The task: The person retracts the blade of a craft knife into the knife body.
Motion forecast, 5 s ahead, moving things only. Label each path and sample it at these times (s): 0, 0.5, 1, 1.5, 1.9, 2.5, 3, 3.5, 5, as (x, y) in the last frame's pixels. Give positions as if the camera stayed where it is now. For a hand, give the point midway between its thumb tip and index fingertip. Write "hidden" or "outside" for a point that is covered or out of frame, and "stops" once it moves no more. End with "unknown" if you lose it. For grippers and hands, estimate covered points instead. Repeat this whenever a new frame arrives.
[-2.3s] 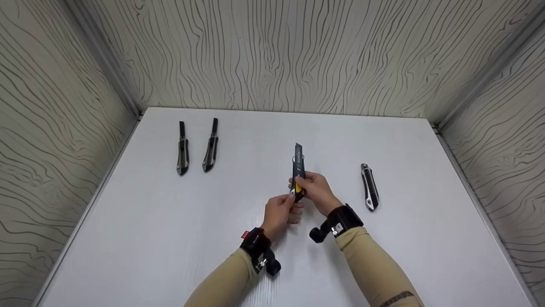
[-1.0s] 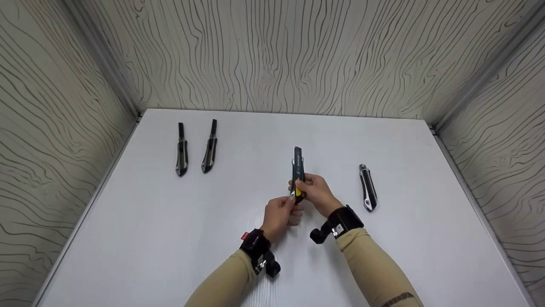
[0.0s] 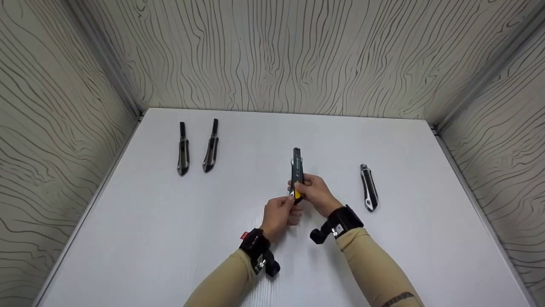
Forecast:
black and yellow craft knife: (297, 176) (297, 176) (300, 178) (318, 182) (333, 185) (342, 188) stops
left hand: (303, 206) (303, 208) (307, 212) (322, 214) (338, 216) (342, 221) (334, 218) (326, 215) (234, 180)
right hand: (300, 189) (300, 190) (305, 192) (321, 196) (338, 197) (347, 199) (348, 198) (351, 202) (293, 191)

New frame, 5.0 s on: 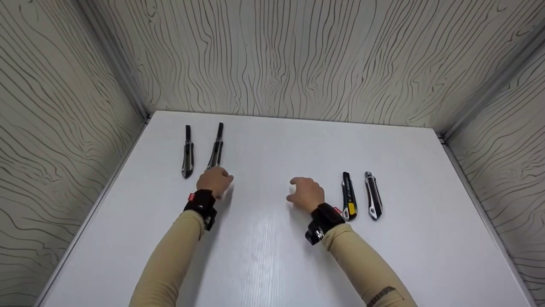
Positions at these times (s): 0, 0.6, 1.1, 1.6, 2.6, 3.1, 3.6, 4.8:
silver and black craft knife: (216, 154) (216, 152) (217, 151) (217, 153) (244, 156) (280, 167) (299, 176) (307, 184)
left hand: (237, 184) (221, 178) (222, 178) (224, 178) (249, 182) (282, 192) (299, 201) (307, 207)
right hand: (296, 197) (286, 197) (288, 196) (292, 196) (298, 197) (303, 195) (311, 186) (314, 184)

